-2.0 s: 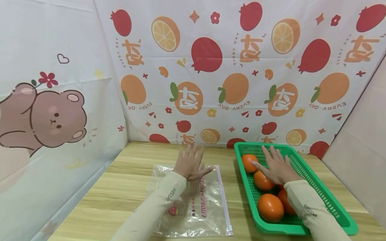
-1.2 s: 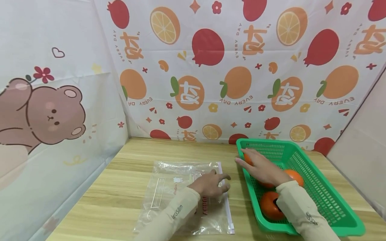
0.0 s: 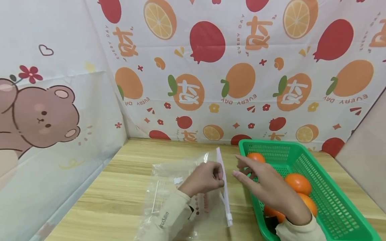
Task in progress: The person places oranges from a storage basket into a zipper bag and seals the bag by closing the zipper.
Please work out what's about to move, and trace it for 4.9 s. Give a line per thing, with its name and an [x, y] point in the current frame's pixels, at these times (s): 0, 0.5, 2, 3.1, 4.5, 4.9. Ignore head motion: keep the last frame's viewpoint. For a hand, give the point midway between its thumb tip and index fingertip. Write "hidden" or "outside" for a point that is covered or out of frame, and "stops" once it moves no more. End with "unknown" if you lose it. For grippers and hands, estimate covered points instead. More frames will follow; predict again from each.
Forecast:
clear plastic zipper bag: [187, 199] [196, 189] [197, 186] [199, 196] [194, 194] [194, 197]
orange: [256, 160] [256, 160] [256, 160] [255, 162] [245, 146] [224, 160]
left hand: [210, 183] [207, 164] [173, 168] [204, 172] [204, 173] [202, 175]
right hand: [224, 165] [216, 169] [234, 177] [242, 156] [234, 145] [215, 156]

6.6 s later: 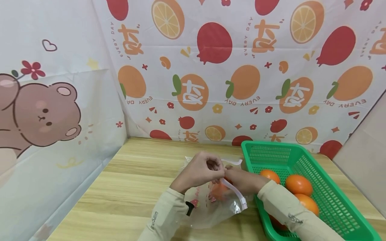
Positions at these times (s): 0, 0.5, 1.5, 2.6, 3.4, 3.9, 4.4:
orange: [220, 189] [198, 187] stops
orange: [269, 178] [269, 178] [268, 185] [265, 159] [233, 173] [226, 180] [223, 188]
right hand: [208, 189] [209, 179] [254, 174] [252, 158] [222, 171] [213, 183] [211, 189]

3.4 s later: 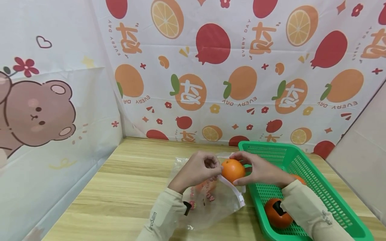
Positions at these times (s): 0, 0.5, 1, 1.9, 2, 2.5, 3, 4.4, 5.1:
orange: [233, 171] [226, 179] [222, 187] [218, 189] stops
orange: [297, 181] [297, 181] [297, 181] [297, 181] [297, 181] [297, 181] [294, 182] [260, 156] [235, 174]
right hand: [221, 170] [211, 182] [209, 188] [208, 187] [209, 186] [242, 155] [273, 164] [249, 155] [223, 171]

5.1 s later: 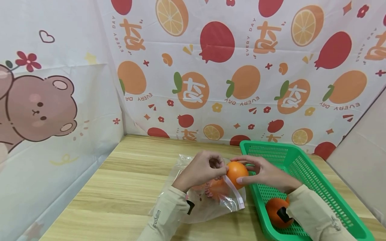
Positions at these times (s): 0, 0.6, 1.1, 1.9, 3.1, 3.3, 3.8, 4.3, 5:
orange: [236, 174] [230, 183] [227, 183] [226, 192] [199, 200] stops
orange: [300, 205] [300, 205] [300, 205] [300, 205] [300, 205] [300, 205] [300, 206] [295, 182] [242, 176]
right hand: [224, 170] [221, 179] [220, 177] [218, 183] [248, 154] [262, 164] [282, 202] [278, 183] [234, 172]

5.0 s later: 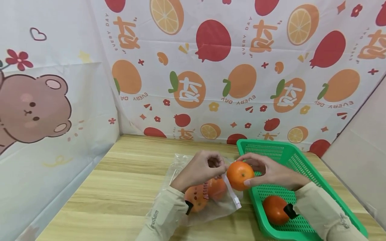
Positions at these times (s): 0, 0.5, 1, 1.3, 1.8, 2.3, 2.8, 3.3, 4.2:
orange: [240, 175] [231, 177] [229, 177] [228, 175] [229, 173] [223, 172] hidden hidden [214, 196]
right hand: [231, 172] [219, 177] [218, 175] [219, 174] [218, 173] [217, 170] [215, 171] [212, 172] [215, 184]

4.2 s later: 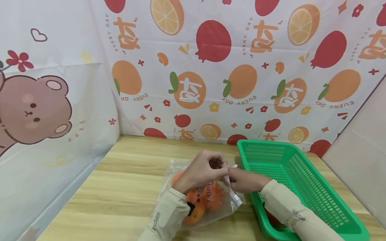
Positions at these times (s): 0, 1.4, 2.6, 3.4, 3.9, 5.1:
orange: [213, 196] [204, 200] stops
orange: [273, 216] [278, 196] [231, 177] [229, 177] [225, 178] [217, 185]
right hand: [215, 184] [262, 195] [218, 175] [218, 179] [216, 181] [218, 174]

